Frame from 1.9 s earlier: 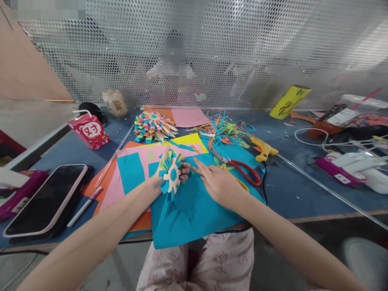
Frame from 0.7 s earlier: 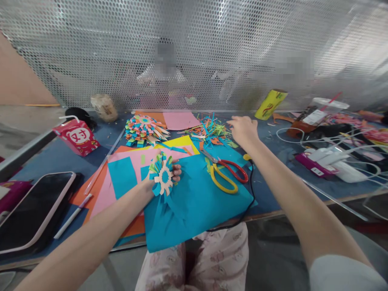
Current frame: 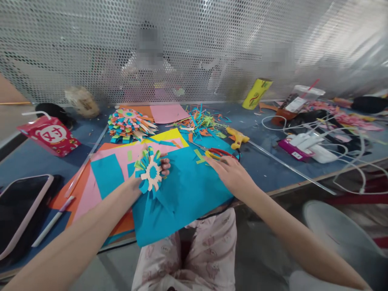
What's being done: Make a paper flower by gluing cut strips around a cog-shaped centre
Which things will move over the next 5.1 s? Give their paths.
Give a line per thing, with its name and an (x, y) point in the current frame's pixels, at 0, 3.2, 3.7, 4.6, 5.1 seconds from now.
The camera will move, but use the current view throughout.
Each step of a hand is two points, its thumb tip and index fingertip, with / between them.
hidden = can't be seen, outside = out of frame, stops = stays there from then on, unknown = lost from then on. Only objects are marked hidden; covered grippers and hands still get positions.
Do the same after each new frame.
paper flower with cog-shaped centre: (152, 171) (147, 153) (167, 150) (162, 160) (160, 157)
wide light green paper strip: (199, 155) hidden hidden (199, 160) (192, 167)
left hand: (149, 143)/(163, 153) (108, 127)/(142, 131) (163, 143)/(157, 138) (162, 151)/(161, 138) (187, 179)/(189, 164)
right hand: (217, 168)/(203, 158) (157, 165)/(165, 168) (175, 138)/(175, 137) (199, 162)/(194, 155) (200, 171)/(191, 167)

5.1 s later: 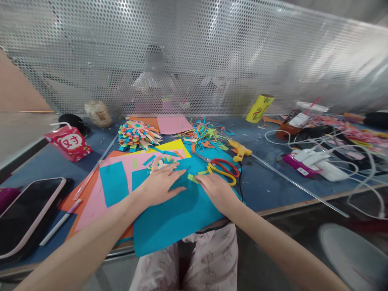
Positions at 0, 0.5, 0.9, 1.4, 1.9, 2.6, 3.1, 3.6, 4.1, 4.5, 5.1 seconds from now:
red and yellow handled scissors: (217, 167) (217, 167) (217, 167) (217, 167) (217, 167) (216, 167) (220, 157) (203, 182) (198, 184) stops
wide light green paper strip: (192, 178) (193, 183) (192, 187) (190, 198) (204, 210) (180, 170) (170, 157) (165, 156) stops
left hand: (187, 189)/(189, 174) (185, 190)/(188, 174) (184, 190)/(187, 175) (185, 188)/(186, 177) (191, 191)/(194, 187) (182, 171)/(179, 171) (173, 160)/(169, 161) (164, 154)/(161, 156) stops
right hand: (200, 182)/(192, 177) (193, 185)/(189, 177) (194, 190)/(190, 184) (191, 216)/(187, 201) (209, 209)/(200, 206) (221, 172)/(223, 168) (221, 166)/(223, 158) (191, 185)/(203, 189) (186, 186)/(198, 191) stops

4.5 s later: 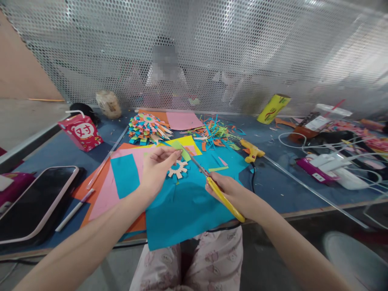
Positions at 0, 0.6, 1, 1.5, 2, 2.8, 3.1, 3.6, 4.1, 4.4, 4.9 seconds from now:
wide light green paper strip: (182, 152) (182, 151) (183, 152) (183, 152) (186, 155) (191, 162) (184, 155) stops
left hand: (182, 150)/(177, 152) (180, 150)/(176, 151) (184, 151)/(178, 152) (186, 152)/(179, 154) (188, 154)/(182, 158) (194, 161)/(185, 163) (187, 153)/(181, 157) (180, 148)/(173, 150) stops

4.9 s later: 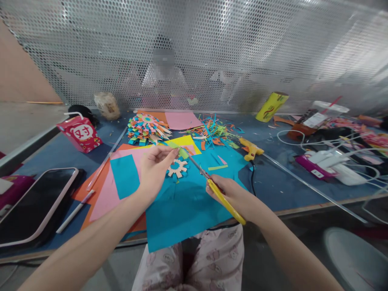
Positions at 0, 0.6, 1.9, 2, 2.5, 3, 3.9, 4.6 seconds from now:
red and yellow handled scissors: (213, 185) (214, 186) (215, 186) (215, 185) (220, 180) (233, 177) (241, 175) (241, 175)
wide light green paper strip: (182, 152) (183, 153) (184, 155) (184, 155) (186, 157) (188, 164) (189, 168) (190, 170)
left hand: (180, 149)/(173, 151) (180, 149)/(174, 151) (186, 153)/(180, 155) (187, 154)/(181, 156) (188, 155)/(182, 159) (191, 163)/(187, 164) (187, 167)/(188, 168) (188, 168)/(190, 169)
right hand: (202, 187)/(212, 194) (202, 187)/(215, 195) (202, 187)/(217, 195) (203, 187)/(216, 195) (207, 179)/(216, 187) (225, 181)/(233, 175) (200, 169)/(201, 156) (205, 165)/(201, 161)

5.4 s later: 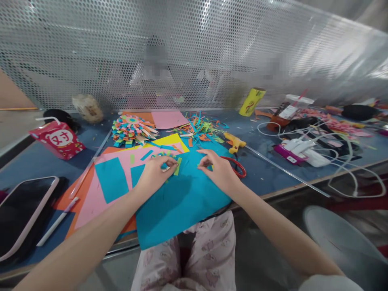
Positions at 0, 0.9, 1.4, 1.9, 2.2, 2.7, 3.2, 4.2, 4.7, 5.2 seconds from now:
yellow hot glue gun: (235, 143) (235, 143) (235, 143) (235, 141) (233, 139) (243, 122) (232, 125) (200, 154) stops
wide light green paper strip: (178, 166) (172, 153) (172, 148) (170, 152) (169, 154) (169, 153) (167, 150) stops
left hand: (176, 165)/(176, 166) (172, 158)/(170, 155) (170, 155)/(167, 152) (170, 154)/(169, 154) (171, 154)/(167, 156) (170, 152)/(166, 156) (166, 147)/(163, 152) stops
right hand: (199, 167)/(195, 152) (183, 139)/(179, 137) (176, 147)/(175, 148) (227, 142)/(238, 144) (230, 146)/(234, 145) (233, 139)/(235, 132) (220, 148)/(222, 142) (198, 166)/(204, 172) (197, 165)/(202, 167) (198, 165)/(203, 168)

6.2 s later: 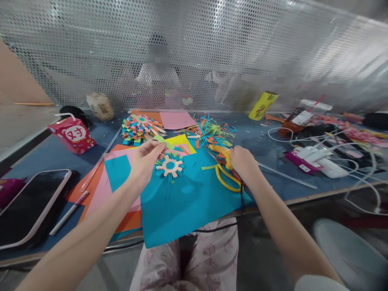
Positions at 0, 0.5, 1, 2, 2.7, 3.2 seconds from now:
paper flower with cog-shaped centre: (170, 165) (170, 165) (173, 159) (179, 145) (180, 148) (180, 149)
wide light green paper strip: (161, 141) (156, 139) (157, 137) (152, 139) (157, 141) (159, 142)
left hand: (169, 144)/(163, 148) (161, 140)/(158, 144) (162, 141)/(158, 144) (158, 140)/(154, 142) (165, 144)/(161, 145) (166, 146)/(164, 147)
right hand: (231, 150)/(231, 154) (182, 167)/(187, 159) unknown

